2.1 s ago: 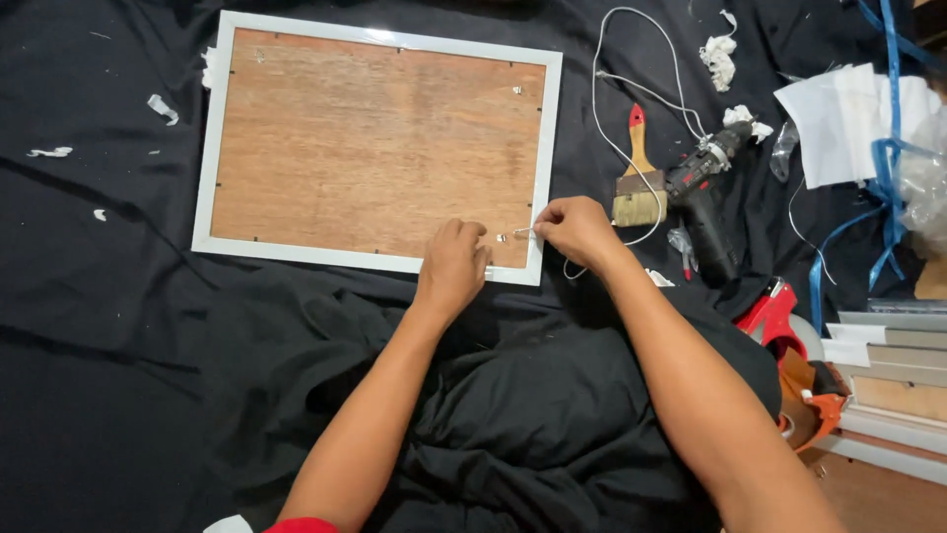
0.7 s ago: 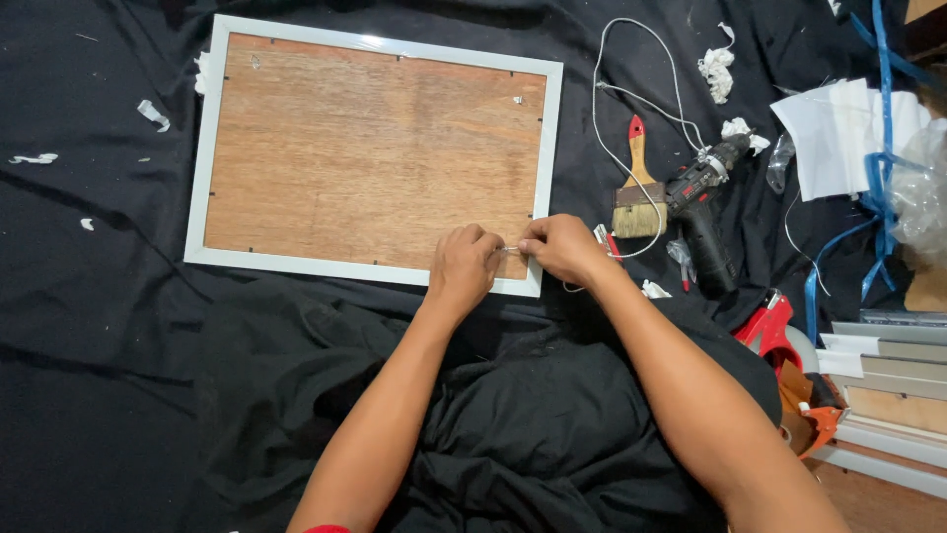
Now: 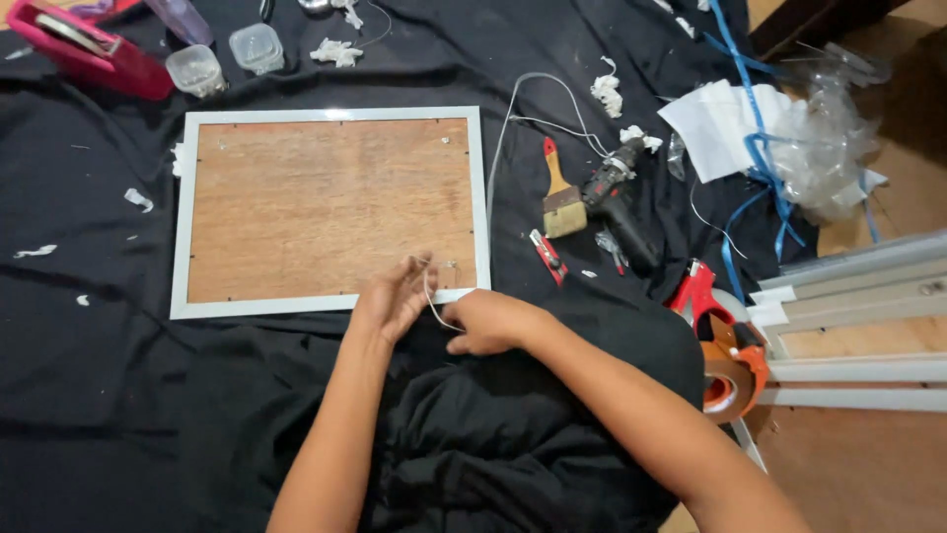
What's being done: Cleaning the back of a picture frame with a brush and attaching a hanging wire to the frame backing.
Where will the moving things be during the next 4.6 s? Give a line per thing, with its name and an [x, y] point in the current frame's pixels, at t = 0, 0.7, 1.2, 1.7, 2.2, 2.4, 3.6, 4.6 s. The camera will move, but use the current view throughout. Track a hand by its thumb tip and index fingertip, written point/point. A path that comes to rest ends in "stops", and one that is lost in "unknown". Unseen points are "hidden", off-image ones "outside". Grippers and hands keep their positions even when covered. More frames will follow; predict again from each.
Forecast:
white hanging cord: [511, 113] [538, 184] [519, 166] [289, 250] [304, 247] [305, 249] [305, 253] [338, 259]
left hand: [408, 262]/[415, 263] [426, 276]/[420, 270] [412, 282]/[410, 275] [417, 274]/[412, 292] [386, 253]/[388, 271] [343, 267]/[342, 280] [426, 286]/[430, 290] [410, 289]/[407, 302]
right hand: [454, 349]/[452, 330] [514, 282]/[518, 284] [524, 234]/[532, 226] [448, 235]/[452, 248] [451, 277]/[450, 282] [452, 282]/[456, 283] [428, 279]/[426, 282] [364, 358]/[355, 366]

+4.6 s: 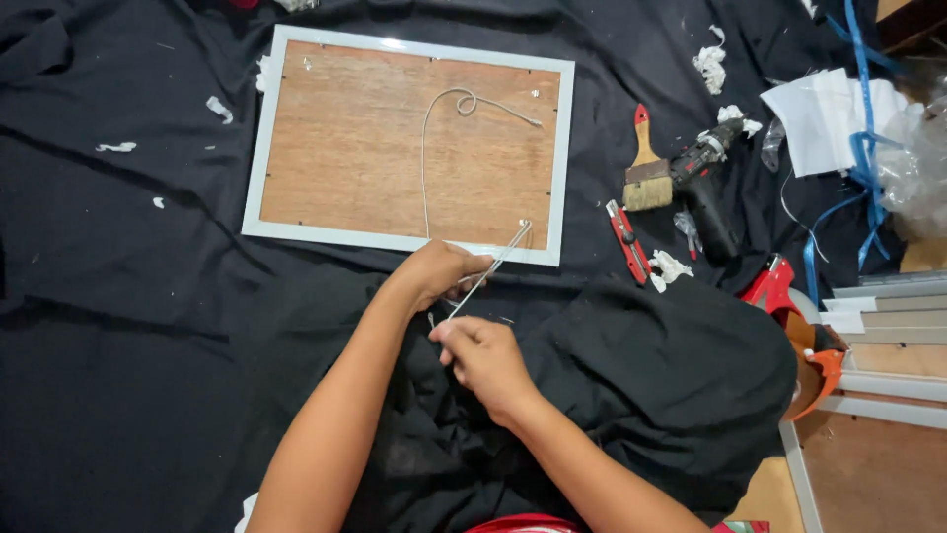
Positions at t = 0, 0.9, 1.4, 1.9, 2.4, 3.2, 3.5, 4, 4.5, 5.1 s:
white hanging cord: [426, 222] [415, 215] [360, 215] [355, 197] [379, 199] [384, 193] [384, 187] [359, 195] [347, 206] [342, 201]
left hand: [492, 263]/[484, 276] [469, 276]/[468, 277] [317, 276]/[320, 272] outside [489, 256]/[475, 255] [454, 258]/[451, 259] [451, 245]/[448, 256] [437, 268]/[433, 275] [425, 270]/[425, 278] [418, 259]/[420, 262]
right hand: [446, 329]/[434, 335] [484, 259]/[477, 266] [497, 257]/[493, 255] [498, 270]/[491, 271] [461, 292]/[461, 305] [506, 319]/[505, 321] [524, 219]/[525, 236] [360, 315]/[362, 320] [423, 355]/[439, 360] [500, 260]/[505, 262]

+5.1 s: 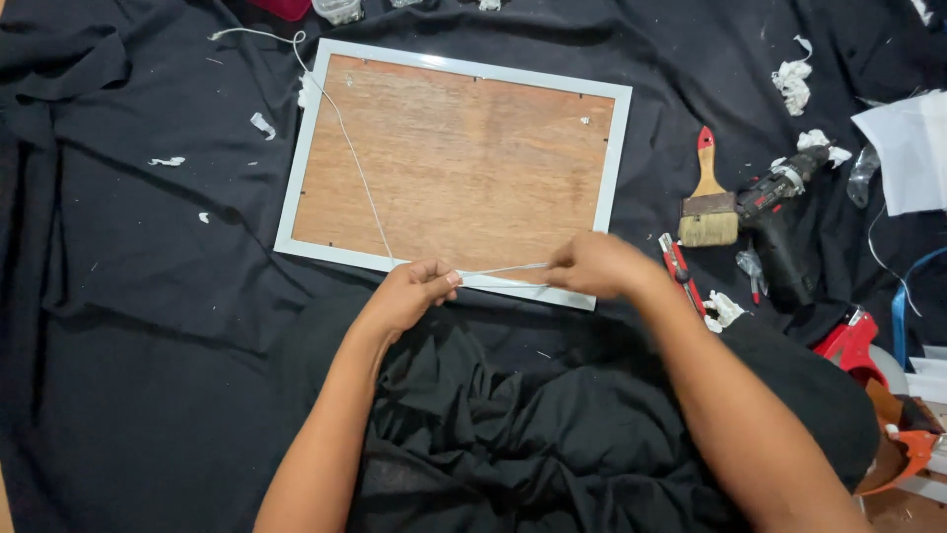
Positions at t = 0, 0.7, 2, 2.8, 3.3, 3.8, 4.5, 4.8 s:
white hanging cord: [377, 219] [385, 222] [413, 210] stops
left hand: [455, 280]/[459, 282] [470, 292]/[467, 300] [502, 256]/[498, 261] [511, 253]/[508, 256] [500, 274]/[500, 275] [494, 280]/[495, 280] [512, 270]/[509, 282] [509, 278]/[509, 284]
right hand: [546, 278]/[552, 277] [486, 280]/[485, 287] [517, 287]/[514, 288] [551, 304]/[546, 316] [578, 263]/[574, 267] [496, 194]/[498, 192] [506, 291]/[525, 270] [509, 292]/[515, 282]

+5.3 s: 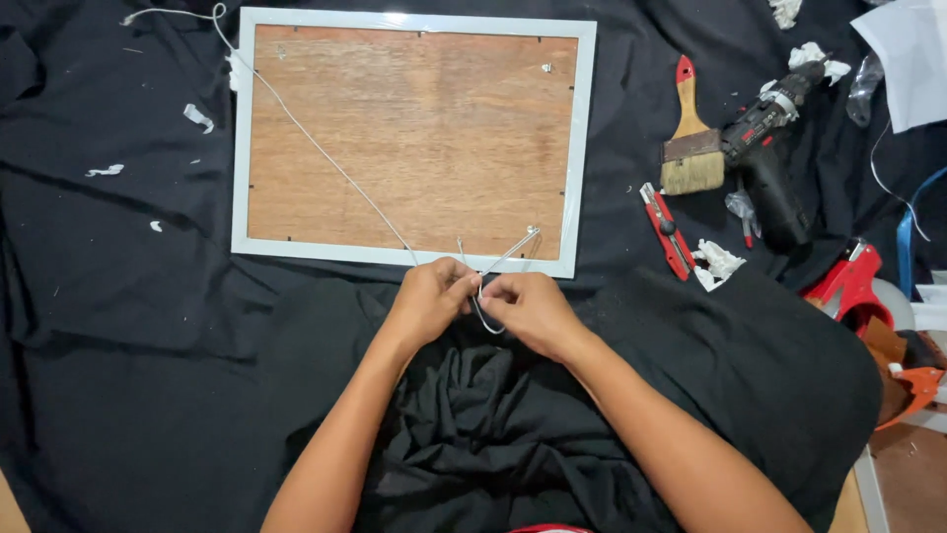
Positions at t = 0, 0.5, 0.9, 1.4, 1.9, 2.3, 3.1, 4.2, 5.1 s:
white hanging cord: [370, 203] [368, 206] [372, 215] [360, 204] [360, 199] [367, 204] [354, 198] [350, 203] [343, 183]
left hand: [478, 282]/[476, 288] [479, 280]/[478, 280] [481, 291]/[486, 293] [467, 267]/[465, 273] [466, 263]/[464, 266] [482, 266]/[482, 275] [468, 261]/[468, 264] [480, 277]/[475, 282] [470, 250]/[471, 253]
right hand: [486, 305]/[484, 303] [491, 228]/[496, 237] [474, 216]/[482, 236] [498, 256]/[504, 254] [485, 295]/[486, 306] [503, 178]/[498, 197] [474, 283]/[481, 272] [465, 188]/[463, 195] [494, 219]/[496, 234]

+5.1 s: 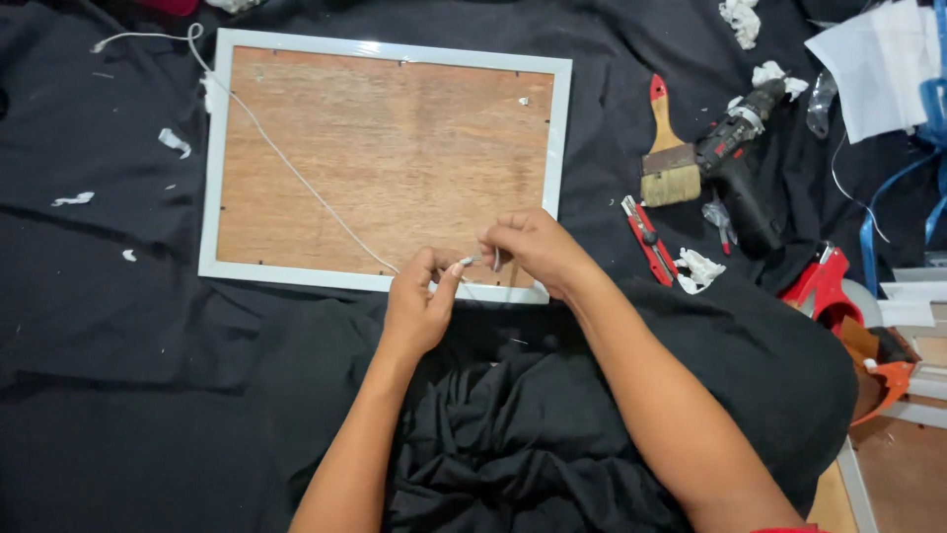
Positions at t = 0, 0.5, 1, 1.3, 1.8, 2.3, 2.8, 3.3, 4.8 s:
left hand: [460, 267]/[461, 270] [488, 292]/[483, 301] [465, 286]/[469, 289] [467, 285]/[469, 288] [472, 261]/[472, 266] [493, 270]/[488, 277] [463, 267]/[464, 273] [456, 270]/[457, 277] [478, 308]/[471, 309]
right hand: [482, 235]/[484, 250] [461, 218]/[467, 238] [534, 266]/[560, 257] [546, 245]/[565, 225] [493, 288]/[491, 287] [487, 229]/[492, 248] [481, 218]/[495, 205] [479, 286]/[485, 285] [482, 245]/[477, 240]

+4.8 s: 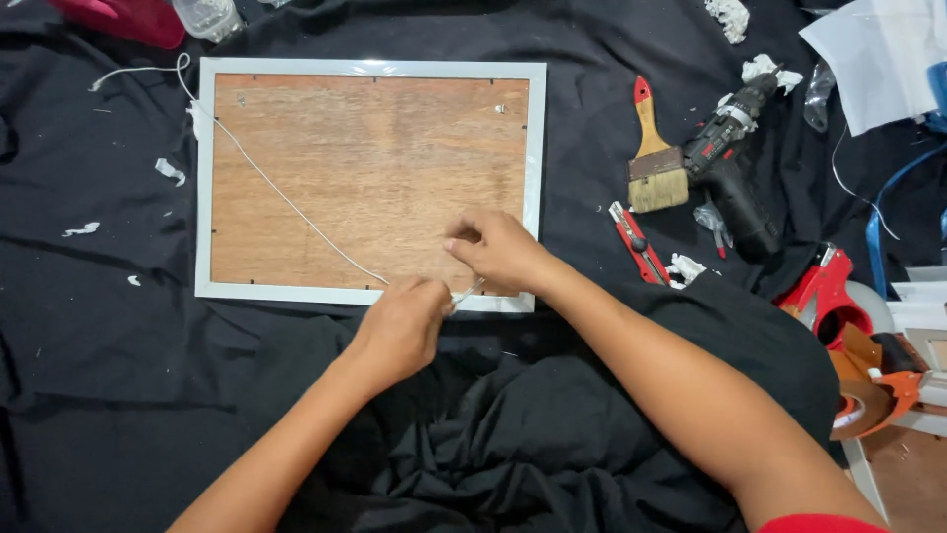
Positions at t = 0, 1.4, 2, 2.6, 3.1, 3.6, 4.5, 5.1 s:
left hand: [448, 310]/[442, 311] [460, 301]/[462, 306] [430, 281]/[434, 287] [462, 297]/[456, 304] [432, 281]/[433, 285] [426, 280]/[435, 285] [467, 308]/[460, 303] [448, 292]/[450, 295]
right hand: [452, 247]/[451, 243] [449, 261]/[456, 272] [465, 293]/[471, 302] [442, 239]/[462, 258] [468, 293]/[469, 287] [460, 298]/[464, 308] [444, 256]/[459, 266] [481, 250]/[479, 249]

